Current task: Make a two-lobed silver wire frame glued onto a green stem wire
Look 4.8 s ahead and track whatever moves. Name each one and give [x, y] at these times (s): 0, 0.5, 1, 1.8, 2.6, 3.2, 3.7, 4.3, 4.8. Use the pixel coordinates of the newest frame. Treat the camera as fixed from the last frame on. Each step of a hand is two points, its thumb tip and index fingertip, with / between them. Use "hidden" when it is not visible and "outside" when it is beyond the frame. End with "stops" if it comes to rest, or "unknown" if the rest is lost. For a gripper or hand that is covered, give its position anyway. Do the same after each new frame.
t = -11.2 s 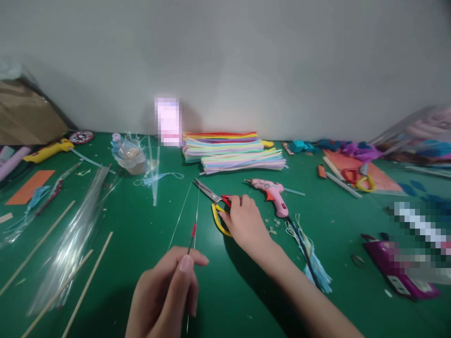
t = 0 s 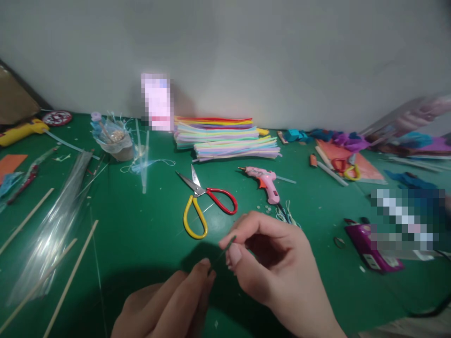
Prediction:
red and yellow handled scissors: [200, 193] [200, 193] [200, 193] hidden [260, 251] [261, 248] [276, 265] stops
green stem wire: [220, 257] [169, 258] [117, 259] [184, 278] [212, 287] stops
thin silver wire: [207, 208] [207, 208] [207, 208] [207, 208] [207, 208] [207, 208] [172, 197] [228, 171] [199, 195]
right hand: [224, 255]/[225, 256] [298, 284]/[314, 312] [233, 237]/[236, 229] unknown

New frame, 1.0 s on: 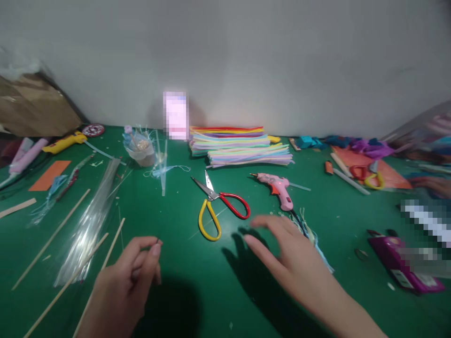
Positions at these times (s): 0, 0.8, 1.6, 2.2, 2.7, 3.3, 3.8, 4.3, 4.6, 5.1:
red and yellow handled scissors: [213, 197] hidden [275, 255] [275, 252] [291, 262] stops
green stem wire: [158, 244] [212, 266] [229, 277] stops
thin silver wire: [210, 222] [210, 222] [210, 222] [210, 222] [192, 199] [242, 177] [214, 198] [205, 218] [203, 218] [203, 223]
thin silver wire: [121, 225] [121, 225] [121, 225] [121, 225] [121, 225] [121, 225] [121, 225] [138, 239] [141, 232] [165, 230]
left hand: [160, 246]/[158, 248] [213, 193]/[214, 195] [189, 243]/[181, 241] [173, 237]/[178, 243] [154, 202]/[170, 201] [174, 210]/[176, 201] [132, 257]/[128, 270] [142, 264]/[131, 272] [145, 250]/[143, 258] [175, 278]/[163, 245]

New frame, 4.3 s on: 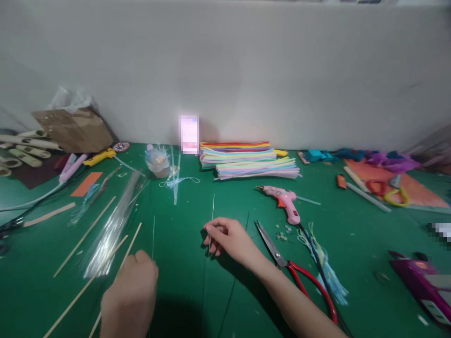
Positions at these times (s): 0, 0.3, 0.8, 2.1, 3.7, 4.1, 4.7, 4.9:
thin silver wire: [211, 225] [210, 225] [209, 231] [205, 219] [202, 218] [202, 217] [209, 223] [215, 199]
thin silver wire: [154, 239] [157, 233] [178, 231] [202, 233] [199, 226] [200, 222] [211, 221] [216, 194]
left hand: [154, 265]/[145, 271] [158, 251]/[155, 259] [183, 280]/[173, 248] [190, 270]/[207, 248] [190, 268]/[205, 248] [190, 268]/[205, 247] [200, 271]/[210, 251] [210, 209]/[216, 199]
right hand: [202, 225]/[204, 231] [201, 228]/[202, 233] [203, 227]/[202, 230] [206, 204]/[208, 197] [200, 201]/[201, 193] [201, 197]/[201, 191] [210, 190]/[217, 182] [226, 167]/[235, 154]

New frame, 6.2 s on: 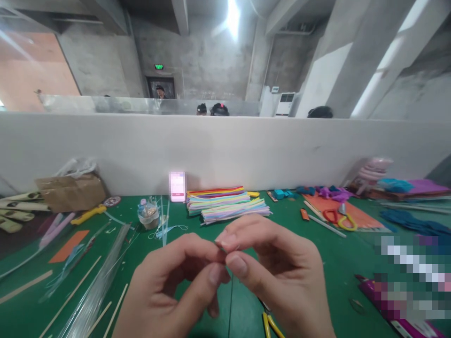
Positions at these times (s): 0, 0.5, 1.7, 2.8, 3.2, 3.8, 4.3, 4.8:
thin silver wire: [223, 252] [223, 253] [232, 248] [219, 241] [219, 241] [218, 234] [222, 227] [215, 224]
thin silver wire: [223, 252] [223, 253] [232, 248] [219, 241] [219, 241] [218, 234] [222, 227] [215, 224]
left hand: [224, 262]/[226, 271] [220, 254]/[228, 254] [228, 252]/[224, 265] [218, 251]/[220, 264] [220, 252]/[220, 266] [214, 245]/[218, 248] [212, 237]/[215, 233] [206, 233]/[207, 236]
right hand: [226, 262]/[228, 251] [224, 264]/[233, 250] [246, 256]/[232, 228] [250, 239]/[236, 206] [264, 245]/[253, 208] [248, 229]/[238, 203] [235, 227]/[234, 203] [229, 225]/[219, 207]

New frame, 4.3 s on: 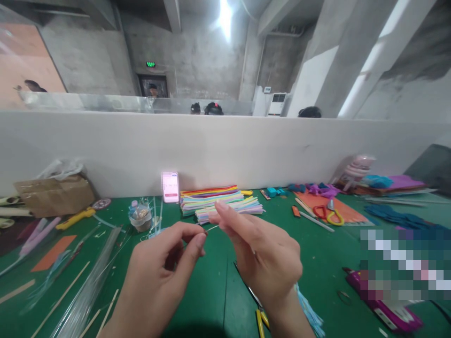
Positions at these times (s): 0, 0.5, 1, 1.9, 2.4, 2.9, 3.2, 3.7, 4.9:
thin silver wire: [212, 228] [206, 225] [204, 225] [200, 221] [202, 227] [207, 223] [212, 224] [216, 222] [231, 240]
thin silver wire: [212, 228] [206, 225] [204, 225] [200, 221] [202, 227] [207, 223] [212, 224] [216, 222] [231, 240]
left hand: [203, 238]/[206, 234] [197, 234]/[199, 237] [197, 230]/[196, 235] [188, 226]/[189, 227] [195, 233]/[197, 235] [197, 236]/[202, 243] [203, 238]/[205, 254] [208, 234]/[207, 251] [221, 256]/[223, 279]
right hand: [225, 227]/[222, 203] [220, 225]/[207, 208] [210, 225]/[201, 218] [211, 217]/[213, 218] [205, 223]/[209, 216] [214, 219]/[211, 215] [225, 212]/[222, 202] [226, 210]/[227, 196] [304, 207]/[312, 192]

